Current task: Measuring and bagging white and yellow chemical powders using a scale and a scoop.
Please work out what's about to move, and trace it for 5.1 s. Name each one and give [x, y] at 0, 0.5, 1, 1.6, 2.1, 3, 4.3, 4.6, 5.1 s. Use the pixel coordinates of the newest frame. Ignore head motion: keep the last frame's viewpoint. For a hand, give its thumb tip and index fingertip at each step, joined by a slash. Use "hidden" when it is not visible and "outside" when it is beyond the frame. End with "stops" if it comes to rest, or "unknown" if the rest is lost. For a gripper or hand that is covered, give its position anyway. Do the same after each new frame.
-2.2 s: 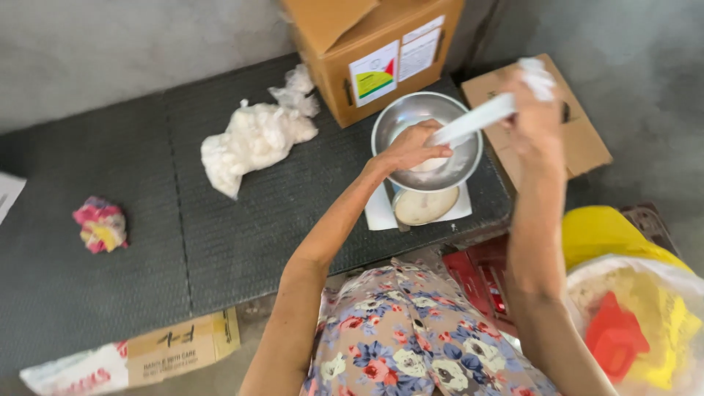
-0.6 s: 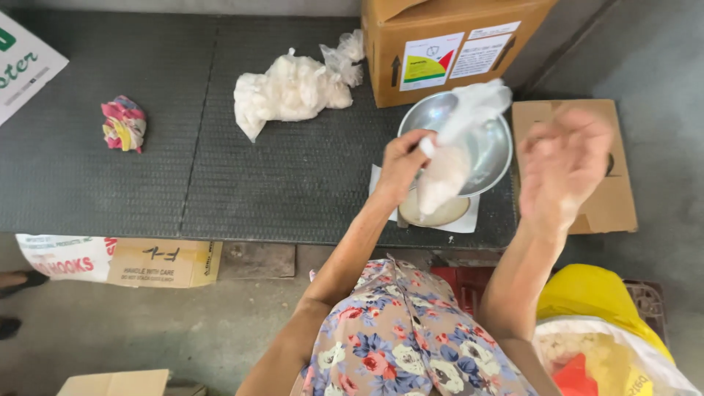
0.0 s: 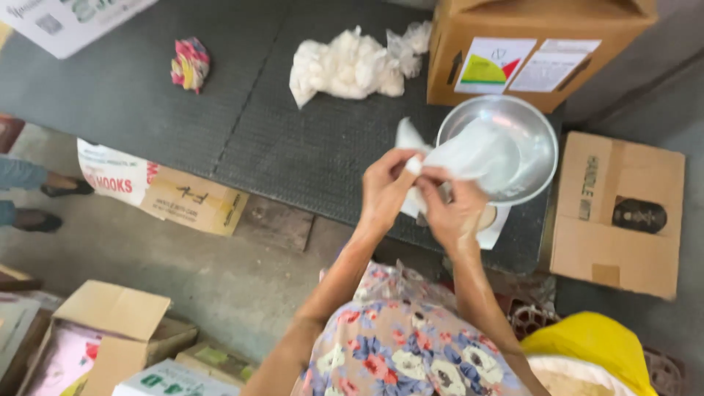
small plastic bag of white powder: [438, 163] [381, 141] [359, 162] [364, 164] [355, 159] [346, 44] stops
round metal weighing bowl: [497, 150] [497, 150] [497, 150] [497, 150] [497, 150] [497, 150] [512, 158] [556, 204] outside
left hand: [417, 162]/[421, 158] [367, 138]/[367, 135] [348, 139]/[351, 139] [352, 131]/[354, 129] [346, 134]/[349, 132] [319, 77]/[319, 64] [476, 164]/[470, 141] [502, 232]/[506, 198] outside
right hand: [420, 179]/[424, 169] [367, 137]/[375, 135] [354, 139]/[359, 134] [355, 125]/[355, 127] [347, 128]/[349, 128] [334, 51]/[339, 37] [452, 373]/[456, 362] outside outside

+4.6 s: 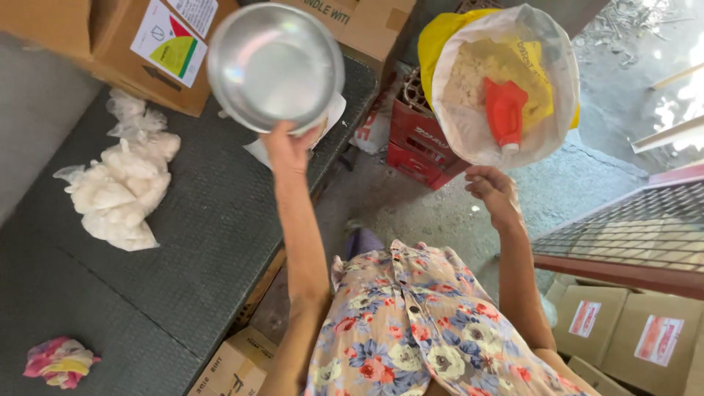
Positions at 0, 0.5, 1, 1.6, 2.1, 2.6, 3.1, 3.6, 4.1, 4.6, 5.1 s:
round metal weighing bowl: [275, 69] [488, 73] [508, 108] [492, 72] [493, 75] [496, 57] [485, 64] [394, 94] [272, 99] [203, 102] [228, 105]
left hand: [292, 124]/[266, 110] [445, 82]/[446, 52] [471, 107]/[504, 79] [450, 84]/[453, 59] [458, 80]/[453, 68] [452, 74]/[448, 58] [443, 102]/[433, 76] [366, 139]/[349, 118] [257, 151]/[251, 141] [185, 145]/[184, 141] [173, 151]/[152, 140]
right hand: [476, 179]/[470, 173] [559, 111]/[534, 106] [594, 83]/[553, 70] [560, 77]/[538, 71] [525, 75]/[527, 58] [485, 117]/[471, 106] [462, 125]/[457, 109] [467, 121]/[466, 117] [343, 104]/[336, 92] [248, 99]/[244, 75] [304, 107]/[304, 92]

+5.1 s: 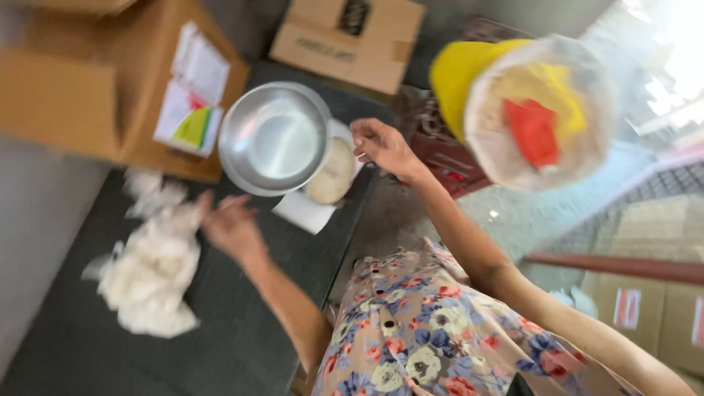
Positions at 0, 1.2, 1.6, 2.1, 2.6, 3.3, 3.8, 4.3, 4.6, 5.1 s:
yellow sack with white lining: [528, 110] [535, 98] [516, 81] [539, 81] [541, 68] [530, 96] [524, 100] [534, 106] [536, 104] [575, 103]
red plastic scoop: [532, 133] [532, 133] [532, 133] [532, 133] [532, 133] [532, 133] [510, 131] [531, 150] [525, 138] [515, 141]
left hand: [233, 200]/[210, 191] [476, 116]/[464, 105] [474, 107]/[467, 96] [479, 53]/[474, 62] [502, 106]/[482, 88] [497, 113]/[478, 97] [488, 125]/[467, 104] [495, 130]/[478, 111] [501, 122]/[479, 107] [586, 132]/[584, 103]
right hand: [361, 142]/[357, 126] [614, 113]/[612, 113] [557, 92]/[569, 76] [622, 99]/[613, 103] [633, 43]/[634, 39] [605, 92]/[613, 79] [544, 131]/[559, 109] [561, 146]/[579, 134] [556, 142]/[571, 132] [527, 138]/[535, 132]

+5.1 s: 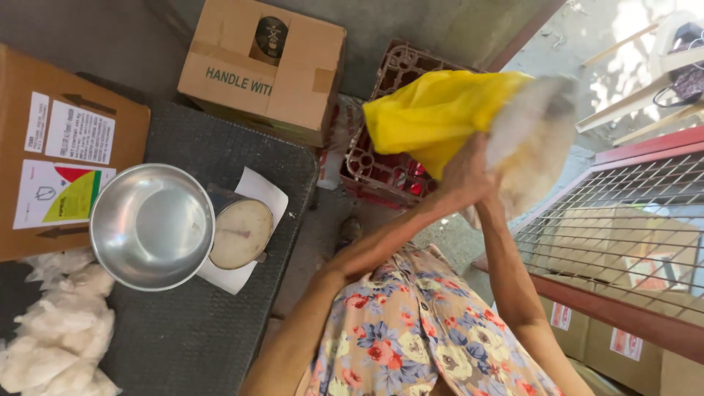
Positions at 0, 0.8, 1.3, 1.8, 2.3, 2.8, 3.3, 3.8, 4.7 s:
yellow sack with white lining: [479, 132] [443, 150] [438, 155] [458, 141] [448, 136] [449, 134] [454, 135] [469, 140] [476, 141]
red plastic scoop: [444, 153] [431, 157] [428, 167] [429, 163] [436, 165] [439, 166] [470, 161] [495, 163] [473, 160]
left hand: [489, 164]/[484, 134] [346, 134]/[331, 128] [366, 129]/[358, 134] [429, 98]/[422, 66] [482, 85]/[490, 75] [445, 83]/[454, 60] [449, 115]/[461, 66] [466, 129]/[479, 107] [478, 109]/[483, 93]
right hand: [442, 161]/[450, 154] [442, 173]/[452, 163] [434, 173]/[447, 167] [439, 174]/[450, 169] [449, 172]/[460, 170] [452, 172]/[465, 168] [479, 169]/[491, 164] [509, 163]/[516, 155] [481, 170]/[489, 166]

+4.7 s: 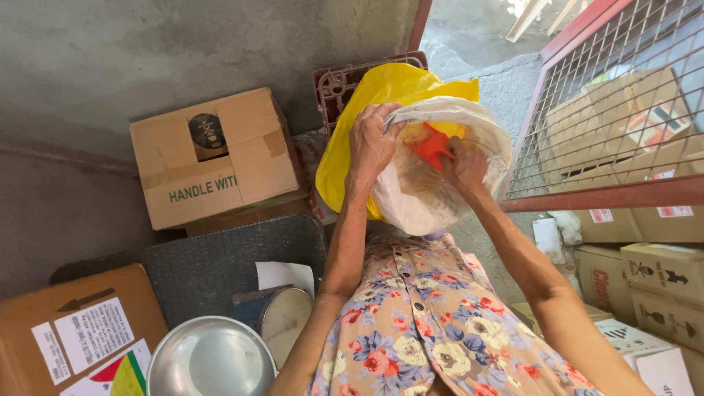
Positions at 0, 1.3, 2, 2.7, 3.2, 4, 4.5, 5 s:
yellow sack with white lining: [416, 148] [371, 110] stops
red plastic scoop: [432, 146] [385, 121] stops
empty clear plastic bag: outside outside outside outside outside outside outside [352, 300]
left hand: [402, 121]/[399, 105] [348, 195]/[341, 183] [241, 364]/[236, 347] outside outside outside outside [306, 290]/[307, 288]
right hand: [441, 156]/[447, 149] [377, 208]/[363, 190] [333, 303]/[328, 295] outside outside outside [254, 388]/[256, 389] [365, 291]/[364, 294]

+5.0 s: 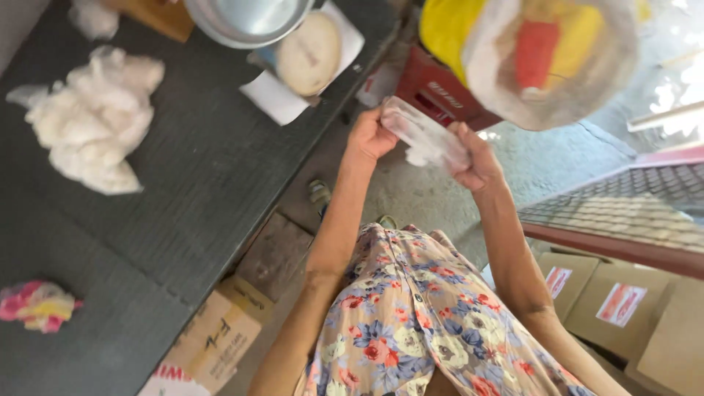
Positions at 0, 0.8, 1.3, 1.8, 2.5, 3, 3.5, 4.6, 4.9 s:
yellow sack with white lining: [536, 55] [536, 55] [536, 55] [536, 55] [536, 55] [536, 55] [536, 55] [516, 83] [516, 99]
red plastic scoop: [536, 55] [536, 55] [536, 55] [536, 55] [536, 55] [536, 55] [536, 55] [528, 84] [529, 92]
empty clear plastic bag: [425, 136] [520, 115] [514, 99] [524, 111] [532, 128] [538, 126] [548, 104] outside outside
left hand: [389, 102]/[395, 99] [488, 100]/[491, 99] [517, 66]/[524, 66] [519, 70]/[522, 76] [525, 94]/[518, 102] [535, 101]/[547, 92] [546, 83]/[554, 73] [582, 6]/outside [587, 9]/outside
right hand: [463, 124]/[457, 127] [566, 106]/[552, 96] [554, 93]/[542, 87] [577, 117]/[565, 116] [588, 131]/[578, 132] [585, 133]/[574, 126] [559, 131]/[567, 114] [542, 84]/[557, 84] [555, 76]/[563, 79]

